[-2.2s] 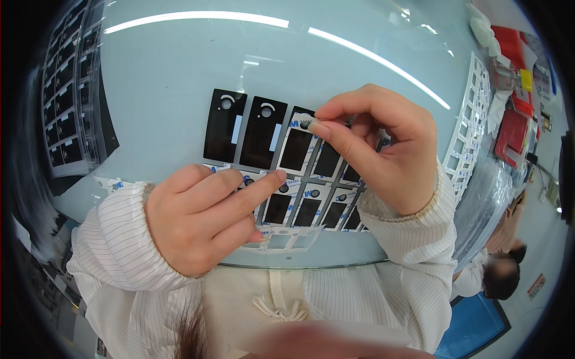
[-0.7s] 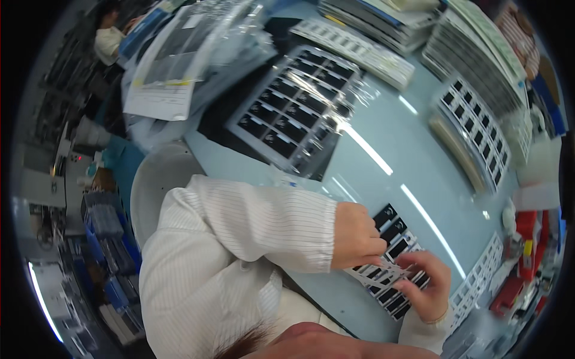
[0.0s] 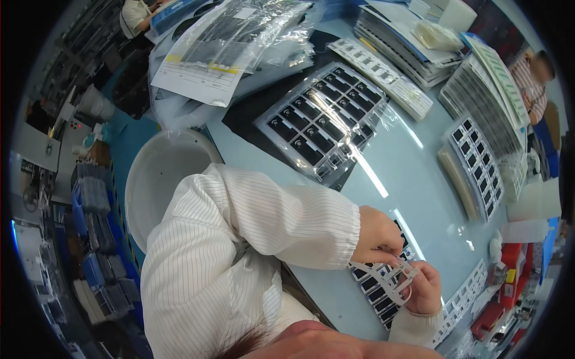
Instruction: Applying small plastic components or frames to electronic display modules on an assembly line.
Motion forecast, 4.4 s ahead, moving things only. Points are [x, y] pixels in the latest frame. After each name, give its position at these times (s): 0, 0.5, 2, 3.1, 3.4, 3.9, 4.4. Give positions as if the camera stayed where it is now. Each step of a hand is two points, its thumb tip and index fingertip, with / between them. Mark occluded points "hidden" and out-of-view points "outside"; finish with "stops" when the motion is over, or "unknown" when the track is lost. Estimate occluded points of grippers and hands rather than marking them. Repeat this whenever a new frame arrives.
white adhesive backing strip: [382, 274] [377, 283] [338, 279] [345, 278] [345, 278] [343, 277] [341, 279]
white adhesive frame: [404, 274] [398, 278] [392, 248] stops
left hand: [392, 261]/[389, 256] [389, 275]/[379, 265] [340, 273]/[343, 260] [338, 265]/[345, 253] [339, 265]/[345, 253] [339, 263]/[347, 253] [340, 268]/[344, 257]
right hand: [412, 271]/[405, 273] [403, 273]/[405, 265] [409, 244]/[408, 241] [402, 248]/[404, 244] [402, 246]/[404, 243] unknown

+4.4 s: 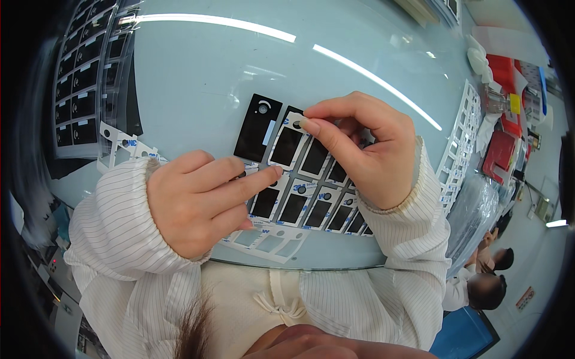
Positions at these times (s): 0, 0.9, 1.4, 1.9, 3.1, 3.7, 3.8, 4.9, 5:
white adhesive backing strip: [244, 238] [244, 236] [244, 235] [251, 195] [243, 193] [232, 234] stops
white adhesive frame: hidden hidden hidden [281, 185] [278, 239] [270, 127] [268, 132] [263, 138] [262, 137]
left hand: [235, 219]/[226, 205] [234, 220]/[231, 204] [233, 218]/[232, 201] [227, 188]/[211, 179] [221, 184]/[206, 175] [205, 228]/[186, 209] [201, 225]/[185, 206] [197, 229]/[182, 209] [197, 230]/[182, 209]
right hand: [313, 127]/[314, 118] [313, 117]/[314, 112] [318, 112]/[321, 94] [303, 189]/[295, 164] [309, 234]/[296, 237] [294, 103]/[293, 93] [292, 111]/[292, 101] [289, 119]/[289, 108] [288, 119]/[288, 108]

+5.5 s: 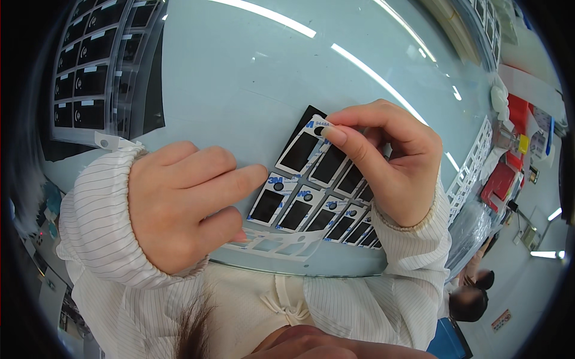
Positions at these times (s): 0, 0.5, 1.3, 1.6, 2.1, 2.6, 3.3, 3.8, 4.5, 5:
clear sheet of black panels: [322, 190] [322, 190] [322, 190] [322, 190] [322, 190] [322, 190] [322, 190] [322, 190] [422, 180] outside
white adhesive backing strip: [247, 241] [247, 241] [248, 241] [248, 239] [245, 239] [244, 219] outside stops
white adhesive frame: [349, 177] [349, 177] [349, 177] [349, 177] [349, 177] [349, 177] [349, 177] [349, 177] [441, 140] hidden
white adhesive frame: [328, 164] [328, 164] [328, 164] [328, 164] [328, 164] [328, 164] [328, 164] [328, 164] [424, 97] hidden
white adhesive frame: [301, 148] [301, 146] [301, 145] [301, 144] [300, 146] [298, 139] [298, 139] [298, 139] [394, 39] hidden
right hand: [332, 134]/[334, 123] [330, 135]/[334, 122] [335, 127]/[335, 115] [334, 126]/[334, 113] [357, 139]/[339, 116] [439, 201]/[445, 180] [408, 245]/[418, 214] [406, 238]/[406, 206] [453, 202]/[447, 194] [507, 33]/[498, 29]

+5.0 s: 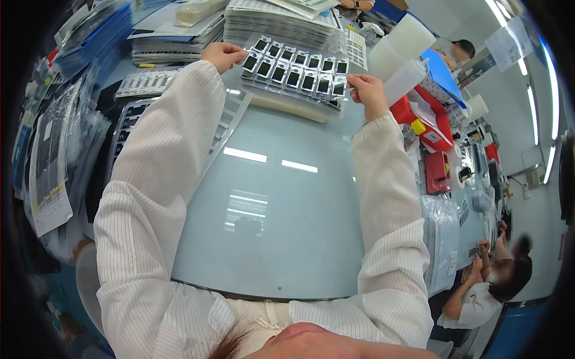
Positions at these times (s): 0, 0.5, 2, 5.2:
clear sheet of black panels: [296, 69] [293, 75] [315, 99] [315, 99]
clear sheet of black panels: [128, 126] [128, 126] [135, 156] [274, 246]
white adhesive frame: [287, 54] [284, 61] [269, 73] hidden
white adhesive frame: [274, 50] [271, 56] [257, 68] hidden
white adhesive frame: [261, 44] [258, 51] [244, 65] hidden
clear protective film: hidden hidden [138, 152] [274, 245]
left hand: [246, 53]/[243, 54] [246, 60]/[240, 60] [126, 197]/[132, 175] [218, 193]/[222, 194]
right hand: [347, 75]/[344, 78] [343, 81]/[340, 83] [231, 211]/[227, 191] [345, 242]/[346, 220]

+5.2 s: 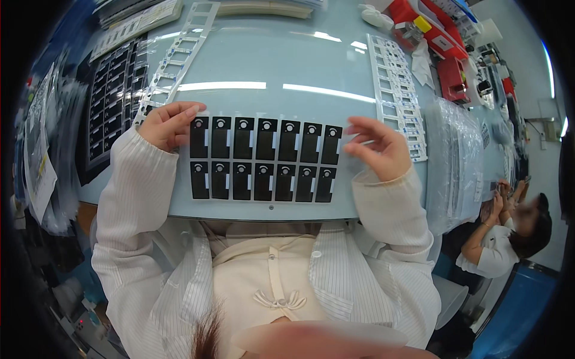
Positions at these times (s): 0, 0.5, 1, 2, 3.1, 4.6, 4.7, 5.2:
clear sheet of black panels: [265, 161] [244, 161] [228, 163] [257, 160] [265, 163] stops
clear protective film: [265, 161] [248, 161] [233, 160] [239, 163] [304, 188] [231, 272] [202, 267] hidden
left hand: [191, 110]/[200, 111] [194, 105]/[206, 111] [202, 110]/[210, 118] [203, 112]/[199, 110] [193, 154]/[200, 117] [241, 313]/[234, 193] [211, 279]/[209, 224] [127, 279]/[105, 272]
right hand: [349, 149]/[348, 122] [219, 117]/[200, 97] [218, 114]/[204, 111] [261, 186]/[261, 189] [363, 212]/[350, 219] [329, 271]/[283, 262] [263, 274]/[226, 259] [327, 150]/[319, 108]

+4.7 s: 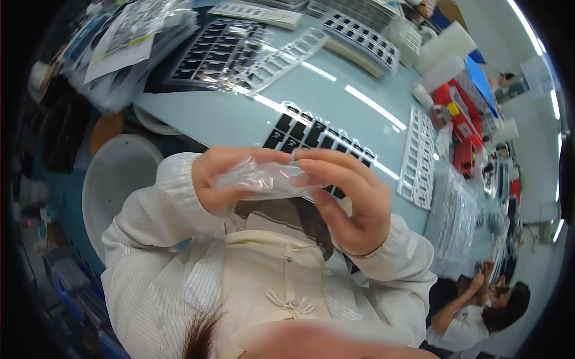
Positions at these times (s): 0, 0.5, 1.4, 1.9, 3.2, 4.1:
white adhesive backing strip: [280, 61] [280, 61] [286, 58] [293, 60] [320, 204] [315, 194]
left hand: [256, 201]/[283, 155] [114, 202]/[97, 183] [275, 71]/[262, 45] [277, 56]/[274, 51] [314, 203]/[312, 194] [299, 191]/[288, 185]
right hand: [321, 195]/[310, 163] [374, 152]/[378, 124] [393, 147]/[389, 141] [398, 147]/[395, 139] [329, 209]/[322, 201] [340, 225]/[340, 210]

